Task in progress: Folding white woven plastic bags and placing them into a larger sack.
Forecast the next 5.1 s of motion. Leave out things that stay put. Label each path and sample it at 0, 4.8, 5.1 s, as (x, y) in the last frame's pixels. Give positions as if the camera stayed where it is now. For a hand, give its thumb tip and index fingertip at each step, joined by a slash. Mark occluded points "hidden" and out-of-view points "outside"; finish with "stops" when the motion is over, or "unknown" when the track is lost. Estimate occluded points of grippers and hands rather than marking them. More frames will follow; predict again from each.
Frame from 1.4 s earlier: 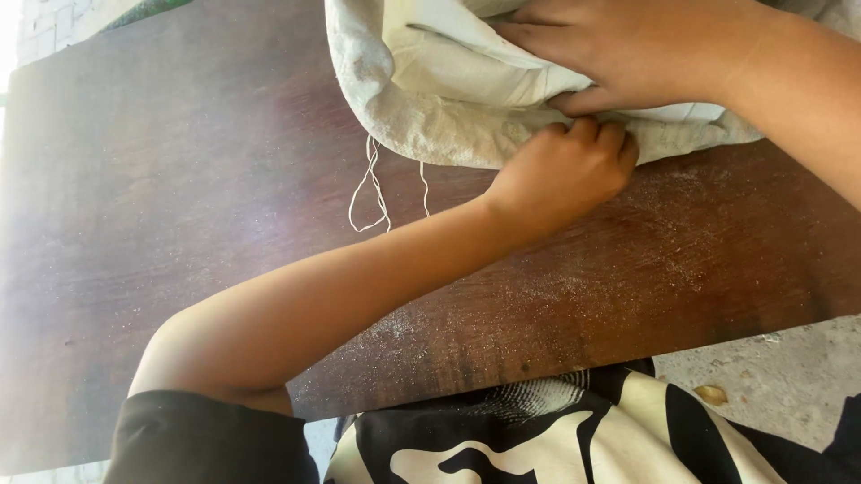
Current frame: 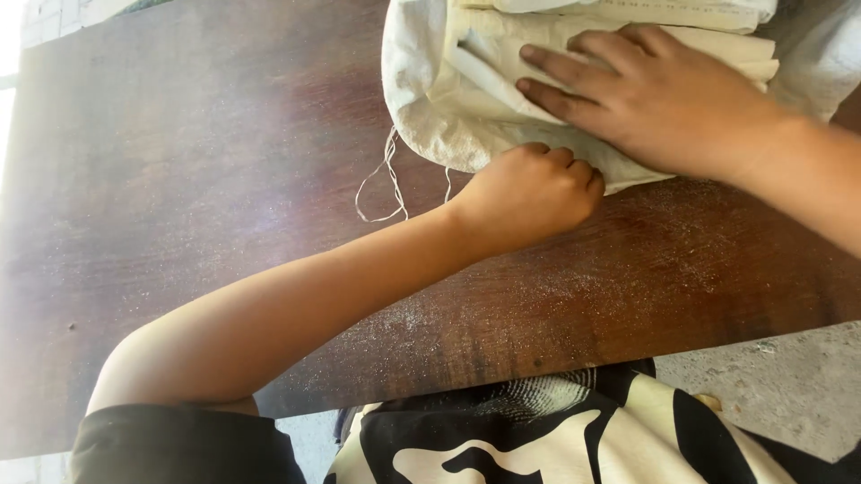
large stained white woven sack: (565, 74) (561, 42) (561, 42)
left hand: (562, 184)/(560, 177) (665, 119)/outside (363, 52)/(380, 9)

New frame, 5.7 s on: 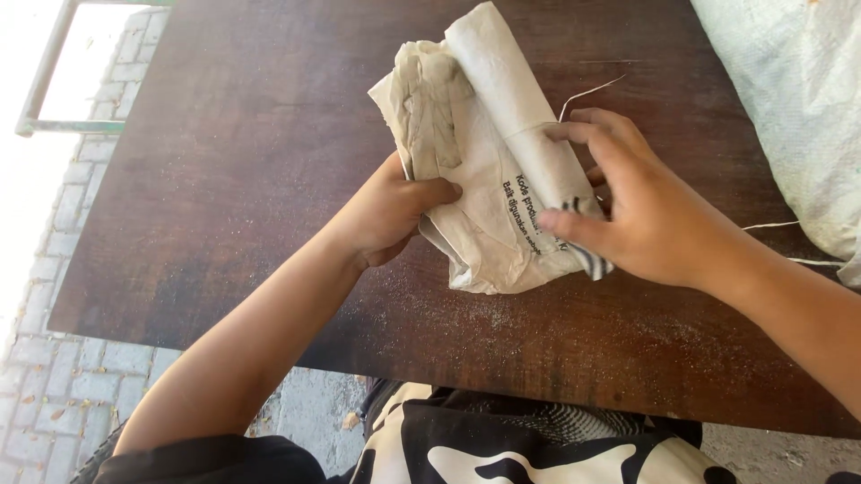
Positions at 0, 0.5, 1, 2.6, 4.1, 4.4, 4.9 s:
white woven bag with black print: (487, 168) (523, 208) (536, 171) (554, 136) (448, 140) (386, 143) (349, 146)
left hand: (458, 191)/(468, 153) (450, 196)/(453, 140) (433, 168)/(428, 111) (618, 26)/outside (276, 144)/(225, 95) (235, 146)/(211, 95) (177, 81)/(180, 24)
right hand: (547, 215)/(540, 132) (606, 240)/(593, 171) (646, 203)/(626, 154) (635, 258)/(638, 232) (533, 317)/(506, 294) (604, 328)/(582, 288) (659, 286)/(658, 265)

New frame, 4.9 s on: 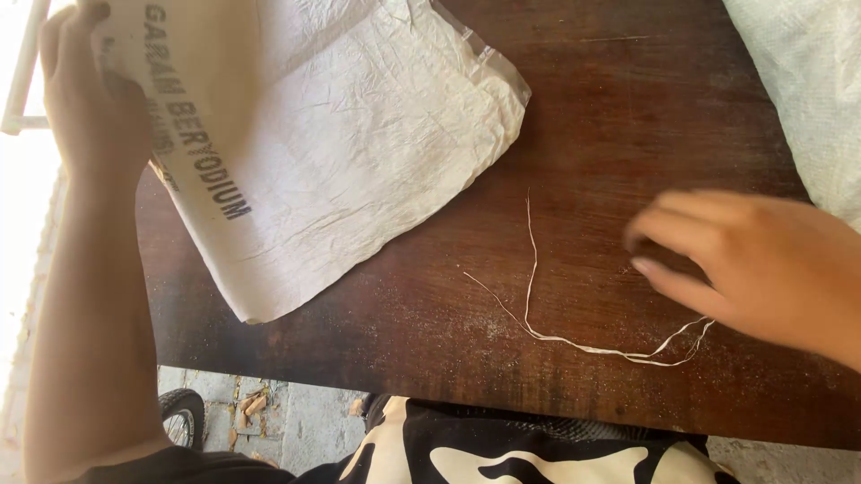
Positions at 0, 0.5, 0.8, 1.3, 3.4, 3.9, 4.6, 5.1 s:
white woven bag with black print: (309, 141) (292, 95) (297, 88) (235, 75) (243, 96) stops
white woven bag with gear logo: hidden hidden hidden hidden hidden outside (652, 82) (509, 100)
large stained white woven sack: (814, 81) (814, 81) hidden hidden outside outside outside outside
left hand: (106, 89)/(96, 25) (178, 99)/(152, 62) (277, 182)/(235, 120) (185, 129)/(171, 84) outside (851, 125)/outside (684, 146)/outside (485, 125)/(440, 41)
right hand: (639, 272)/(639, 248) (428, 128)/(422, 69) (438, 129)/(439, 60) (348, 110)/(350, 61) outside outside (705, 111)/(689, 53) (575, 119)/(548, 93)

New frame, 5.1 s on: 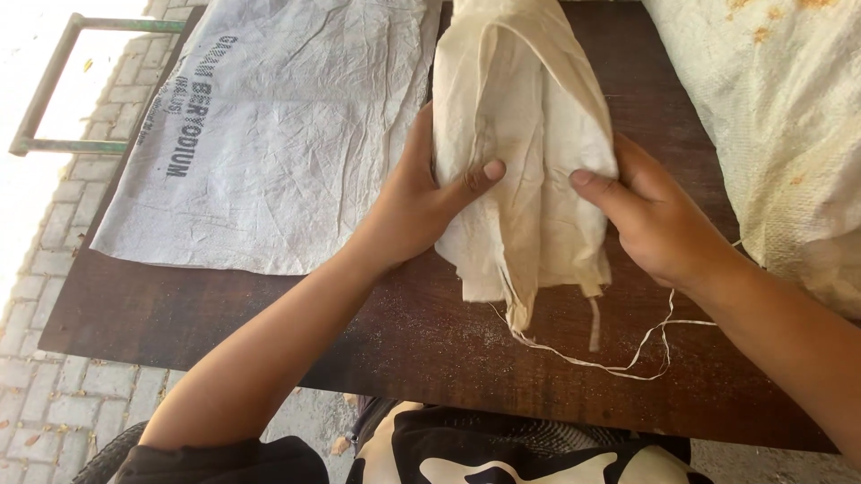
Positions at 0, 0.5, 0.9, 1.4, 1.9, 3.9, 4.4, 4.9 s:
white woven bag with gear logo: (522, 155) (617, 125) (606, 156) (582, 172) (530, 169) (494, 147) (387, 124) (278, 147)
left hand: (502, 174)/(464, 100) (583, 263)/(598, 155) (533, 169)/(487, 81) (450, 158)/(417, 87) (328, 143)/(326, 72) unknown
right hand: (580, 176)/(554, 151) (600, 185)/(579, 135) (680, 131)/(626, 114) (688, 146)/(658, 103) (691, 150)/(710, 98) (644, 207)/(664, 128) (584, 83)/(583, 10) (405, 198)/(396, 144)

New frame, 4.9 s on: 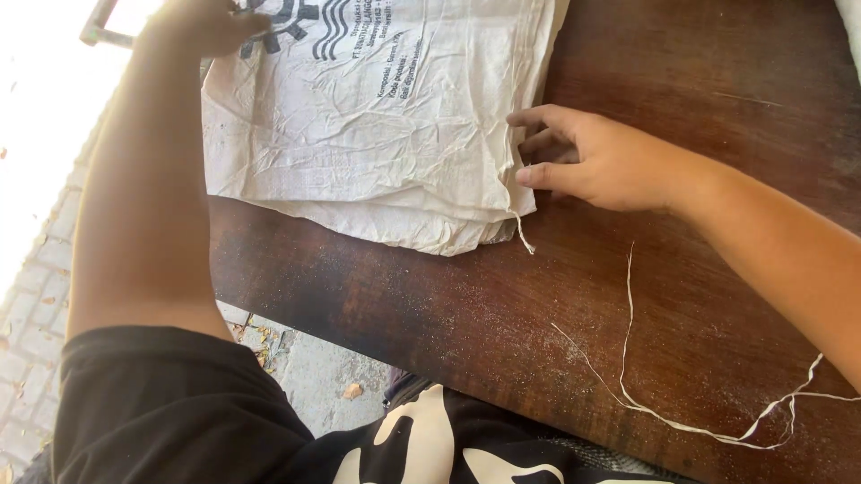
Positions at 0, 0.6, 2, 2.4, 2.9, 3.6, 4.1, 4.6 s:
white woven bag with gear logo: (383, 94) (383, 111) (620, 171) (610, 184) (612, 186) (591, 163) stops
left hand: (264, 29)/(239, 20) (250, 24)/(251, 2) (544, 287)/(498, 179) (521, 308)/(464, 191) (418, 210)/(421, 102) (380, 73)/(399, 48) (410, 208)/(433, 166) (454, 264)/(512, 239)
right hand: (518, 175)/(515, 115) (480, 205)/(483, 175) (687, 331)/(667, 295) (639, 354)/(603, 324) (623, 409)/(579, 364) (635, 334)/(615, 280) (660, 332)/(641, 284) (660, 351)/(646, 289)

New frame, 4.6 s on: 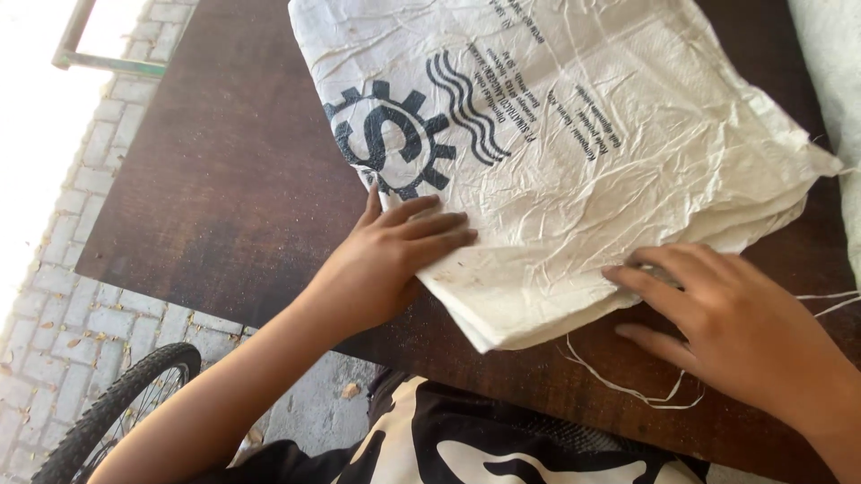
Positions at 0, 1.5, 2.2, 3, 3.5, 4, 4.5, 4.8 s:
white woven bag with gear logo: (552, 148) (515, 60) (493, 60) (469, 98) (409, 96) (392, 97) (479, 128) (419, 130)
left hand: (425, 262)/(480, 232) (347, 108)/(357, 111) (349, 108)/(312, 40) (427, 148)/(421, 109) (494, 244)/(480, 132) (476, 235)/(492, 167) (371, 231)/(356, 195) (387, 172)/(364, 90)
right hand: (636, 329)/(619, 269) (733, 127)/(769, 38) (602, 142)/(556, 98) (591, 246)/(566, 199) (525, 247)/(529, 180) (518, 242)/(503, 203) (594, 139)/(600, 102) (550, 232)/(534, 165)

